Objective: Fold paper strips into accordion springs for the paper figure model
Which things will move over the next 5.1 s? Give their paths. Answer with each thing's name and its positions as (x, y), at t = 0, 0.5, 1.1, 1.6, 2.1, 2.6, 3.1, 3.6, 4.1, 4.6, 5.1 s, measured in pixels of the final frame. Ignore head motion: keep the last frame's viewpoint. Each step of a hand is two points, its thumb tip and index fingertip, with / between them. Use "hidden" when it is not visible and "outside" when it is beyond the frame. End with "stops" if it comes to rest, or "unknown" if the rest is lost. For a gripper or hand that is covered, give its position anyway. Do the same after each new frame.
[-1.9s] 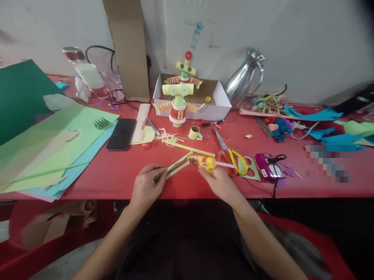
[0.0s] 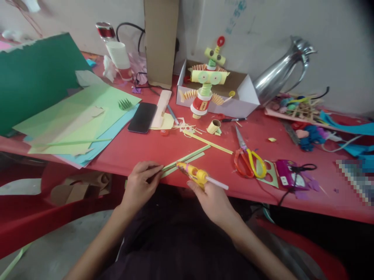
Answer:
yellow hot glue gun: (197, 175) (192, 178) (250, 159) (265, 138) (265, 142) stops
long light green paper strip: (165, 173) (165, 173) (165, 173) (165, 173) (128, 159) (116, 145) stops
left hand: (162, 171)/(166, 168) (158, 174)/(166, 167) (158, 173)/(162, 159) (156, 185)/(166, 176) (114, 168)/(125, 164) (185, 164)/(191, 159) (193, 168)/(193, 162) (197, 171)/(194, 162) (193, 176)/(192, 162) stops
right hand: (188, 181)/(188, 179) (182, 185)/(180, 181) (237, 162)/(233, 164) (266, 143)/(271, 139) (215, 154)/(205, 147) (206, 163)/(198, 156) (206, 165)/(201, 162) (205, 167)/(200, 163) (201, 170)/(194, 164) (197, 170)/(192, 162) (204, 168)/(199, 163)

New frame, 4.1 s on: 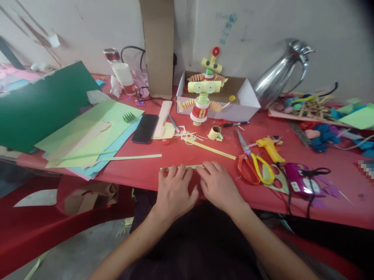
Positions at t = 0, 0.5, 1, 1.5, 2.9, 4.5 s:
yellow hot glue gun: (269, 146) (269, 146) (269, 146) (269, 146) (269, 146) (309, 135)
short folded green paper strip: (188, 167) (189, 167) (190, 166) (192, 166) (192, 165) (197, 161)
left hand: (195, 185)/(194, 170) (194, 186)/(192, 170) (194, 184)/(191, 169) (172, 166)/(174, 163) (170, 163)/(174, 158) (177, 161)/(180, 161)
right hand: (203, 178)/(196, 171) (200, 178)/(194, 170) (206, 176)/(201, 170) (224, 165)/(215, 162) (221, 164)/(215, 161) (291, 149)/(283, 143)

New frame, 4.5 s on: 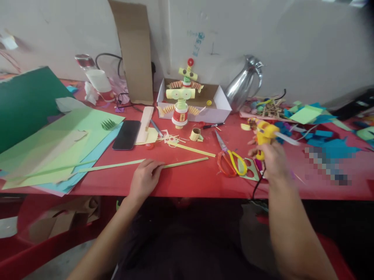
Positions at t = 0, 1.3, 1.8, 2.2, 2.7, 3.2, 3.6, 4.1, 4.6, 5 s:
yellow hot glue gun: (265, 132) (184, 177) (182, 176) (193, 174) (208, 169) (223, 167) (221, 167) (208, 170) (191, 175) (178, 177)
left hand: (162, 165)/(165, 165) (157, 167)/(161, 164) stops
right hand: (255, 144)/(249, 140) (176, 186)/(179, 189) (174, 185)/(179, 191) (184, 181)/(189, 188) (201, 175)/(207, 185) (214, 171)/(218, 181) (213, 171)/(218, 181) (198, 177)/(202, 183) (183, 182)/(186, 185) (171, 186)/(174, 187)

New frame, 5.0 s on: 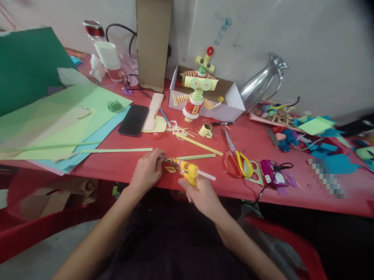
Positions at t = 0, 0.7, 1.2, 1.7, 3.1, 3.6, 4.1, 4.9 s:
yellow hot glue gun: (188, 170) (254, 145) stops
short folded green paper strip: (191, 158) (187, 156) (184, 157) (188, 157) (186, 158) (186, 158) (182, 157) (180, 169)
left hand: (162, 158)/(165, 156) (167, 160)/(172, 157) (169, 163)/(173, 160) (191, 167)/(191, 163) (186, 174)/(186, 159) (185, 174)/(184, 159) (171, 171)/(169, 154) (168, 162)/(174, 156)
right hand: (179, 179)/(180, 180) (249, 150)/(259, 149) (199, 164)/(191, 158) (204, 163)/(198, 160) (204, 169)/(201, 159) (208, 170)/(206, 160) (205, 172)/(202, 161) (241, 155)/(240, 148)

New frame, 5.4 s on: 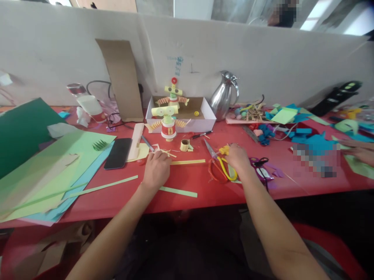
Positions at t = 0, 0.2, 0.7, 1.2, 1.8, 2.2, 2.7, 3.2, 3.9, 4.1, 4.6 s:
yellow hot glue gun: (228, 147) (229, 145) (218, 168) (199, 173) (205, 166) (208, 164) (206, 165) (179, 176) (171, 177) (180, 175) (200, 166)
yellow paper strip: (181, 163) (177, 171) (175, 169) (174, 168) (175, 168) (175, 168) (173, 169) stops
left hand: (167, 163)/(170, 165) (162, 172)/(166, 172) (166, 170)/(167, 171) (165, 171)/(167, 172) (165, 170)/(167, 172) (165, 170)/(167, 172) (155, 176)/(157, 173) (150, 178)/(154, 178) (147, 180)/(150, 175) stops

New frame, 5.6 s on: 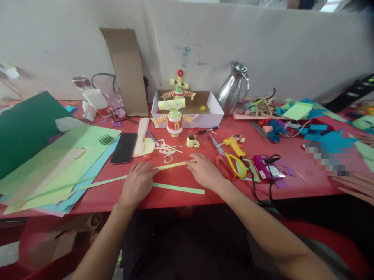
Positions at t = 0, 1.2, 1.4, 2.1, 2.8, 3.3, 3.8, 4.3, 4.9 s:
yellow hot glue gun: (234, 145) (234, 145) (234, 145) (234, 145) (229, 141) (246, 131) (209, 189) (207, 189) (206, 189)
short folded green paper strip: (176, 188) (176, 188) (176, 188) (174, 198) (178, 173) stops
yellow paper strip: (175, 164) (181, 163) (185, 164) (152, 184) (143, 192) (152, 201) (172, 194) stops
left hand: (151, 173)/(160, 170) (168, 164)/(168, 166) (177, 164)/(180, 168) (159, 170)/(157, 171) (148, 176)/(145, 175) (167, 195)/(170, 193) (170, 194)/(172, 187) stops
right hand: (189, 165)/(184, 162) (197, 162)/(197, 163) (195, 160)/(194, 162) (188, 177)/(184, 177) (230, 144)/(230, 145) (243, 136)/(239, 137) (210, 196)/(218, 211) (208, 194)/(222, 212) (205, 194)/(222, 210)

